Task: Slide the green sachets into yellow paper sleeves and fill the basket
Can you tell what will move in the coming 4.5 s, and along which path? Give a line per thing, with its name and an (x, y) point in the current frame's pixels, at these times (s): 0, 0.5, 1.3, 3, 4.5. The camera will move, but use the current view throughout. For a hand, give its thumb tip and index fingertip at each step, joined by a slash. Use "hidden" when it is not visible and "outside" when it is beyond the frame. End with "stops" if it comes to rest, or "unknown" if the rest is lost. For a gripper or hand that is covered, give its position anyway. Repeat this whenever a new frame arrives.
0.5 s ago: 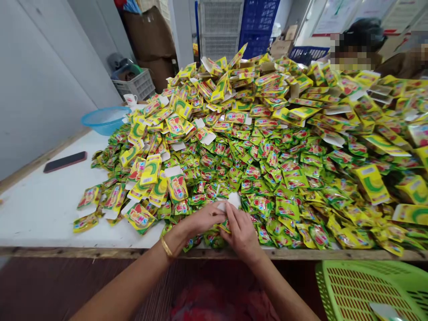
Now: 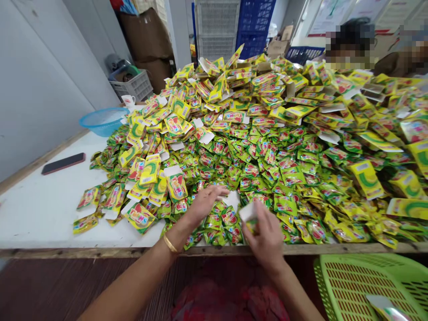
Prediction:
yellow paper sleeve: (249, 217) hidden hidden hidden (354, 319)
green sachet: hidden hidden (265, 218) (208, 206) (213, 199)
left hand: (224, 193)/(232, 195) (228, 190)/(227, 193) (265, 213)/(255, 217) (209, 201)/(207, 197) (216, 203)/(222, 205)

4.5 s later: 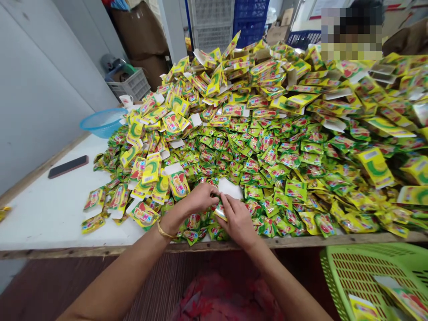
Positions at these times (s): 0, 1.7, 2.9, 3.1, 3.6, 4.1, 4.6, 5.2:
yellow paper sleeve: hidden hidden hidden hidden hidden hidden (220, 118) (214, 134)
yellow-green sachet: hidden hidden hidden hidden (219, 177) (224, 184) (206, 192) (203, 193)
left hand: (219, 199)/(224, 201) (213, 199)/(216, 192) (225, 192)/(225, 193) (220, 192)/(219, 192) (222, 177)/(218, 181) (218, 172)/(227, 184) (212, 187)/(208, 188) (209, 187)/(206, 188)

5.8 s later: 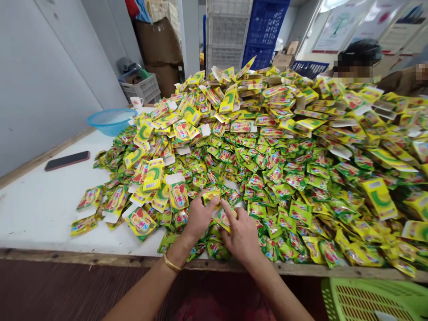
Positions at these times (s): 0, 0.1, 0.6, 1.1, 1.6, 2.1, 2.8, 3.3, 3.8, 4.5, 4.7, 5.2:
yellow-green sachet: (211, 194) (214, 201) (214, 204) (219, 202) hidden hidden hidden hidden hidden hidden hidden hidden
green sachet: hidden hidden hidden hidden hidden hidden hidden hidden (215, 197) (222, 200) (222, 202) (199, 208)
left hand: (216, 196)/(214, 195) (220, 201)/(217, 199) (216, 201)/(218, 204) (222, 204)/(223, 205) (221, 210)/(226, 204) (220, 217)/(227, 210) (225, 203)/(230, 196) (222, 187)/(221, 191) (213, 198)/(212, 201) (215, 194)/(221, 195) (216, 197)/(222, 198) (209, 207)/(213, 206)

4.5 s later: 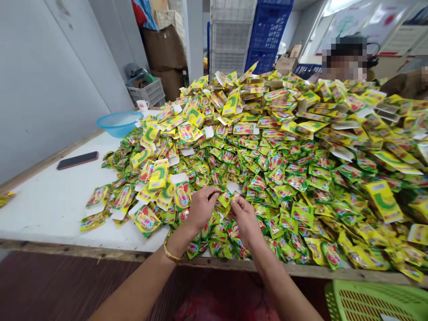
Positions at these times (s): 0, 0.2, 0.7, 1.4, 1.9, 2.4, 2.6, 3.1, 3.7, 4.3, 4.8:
yellow paper sleeve: (183, 193) (183, 193) (183, 193) (180, 189) (202, 203) (211, 213) (213, 217) (215, 221) (215, 221) (218, 223) hidden
green sachet: (224, 199) (225, 201) (202, 206) (153, 198) (175, 197) (187, 202) (202, 207) (210, 210) hidden hidden hidden
left hand: (218, 193)/(223, 194) (219, 196)/(225, 197) (212, 205)/(215, 205) (162, 197)/(163, 202) (187, 195)/(186, 200) (194, 205)/(195, 207) (205, 208)/(207, 203) (214, 216)/(212, 219) (215, 216)/(218, 214) (219, 216)/(224, 211) (219, 201)/(220, 200)
right hand: (230, 199)/(231, 207) (225, 200)/(230, 205) (205, 206)/(214, 208) (174, 195)/(184, 173) (205, 211)/(195, 198) (211, 221)/(207, 205) (211, 223)/(213, 202) (213, 225)/(217, 201) (214, 224)/(219, 201) (217, 221)/(223, 199) unknown

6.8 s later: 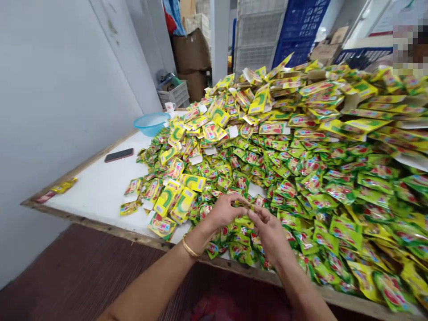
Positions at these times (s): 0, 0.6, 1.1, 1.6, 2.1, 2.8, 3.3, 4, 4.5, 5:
yellow paper sleeve: (192, 182) (194, 183) (228, 186) (239, 218) (234, 217) (234, 223) (234, 224) (236, 224) (237, 221) (236, 219)
green sachet: (243, 204) (194, 212) (193, 211) (218, 208) (223, 206) (226, 212) hidden hidden hidden hidden
left hand: (248, 211)/(250, 203) (204, 204)/(202, 205) (202, 206)/(201, 204) (222, 209)/(223, 206) (228, 207)/(228, 205) (229, 209)/(231, 211) (232, 211)/(228, 218) (237, 211)/(238, 215) (236, 212)/(234, 207) (232, 207)/(232, 207)
right hand: (251, 210)/(251, 206) (207, 192)/(200, 180) (230, 189)/(228, 189) (234, 224)/(240, 207) (233, 222)/(234, 203) (232, 227)/(235, 205) (230, 228)/(239, 204) (232, 227)/(242, 203) (234, 223)/(244, 201) (233, 223)/(244, 202)

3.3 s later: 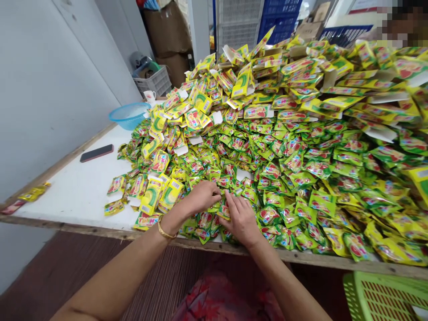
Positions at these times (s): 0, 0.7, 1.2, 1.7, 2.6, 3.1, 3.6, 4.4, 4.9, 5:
yellow paper sleeve: (223, 210) (226, 208) (227, 206) (226, 204) (255, 211) hidden hidden hidden hidden hidden
yellow paper sleeve: (171, 194) (171, 194) (171, 194) (171, 194) (171, 194) (171, 194) (171, 194) (171, 194) (182, 191) (209, 189)
yellow-green sachet: hidden hidden hidden hidden hidden hidden (207, 184) (145, 185) (144, 190) (156, 188)
left hand: (220, 197)/(217, 204) (224, 197)/(226, 201) (224, 197)/(221, 193) (219, 193)/(220, 194) (189, 175)/(191, 174) (182, 168)/(179, 168) (206, 183)/(202, 186) (153, 181)/(150, 178) (150, 185)/(150, 183) (163, 185)/(164, 184)
right hand: (219, 213)/(226, 190) (221, 212)/(228, 189) (222, 209)/(230, 187) (222, 208)/(230, 187) (253, 221)/(266, 200) unknown

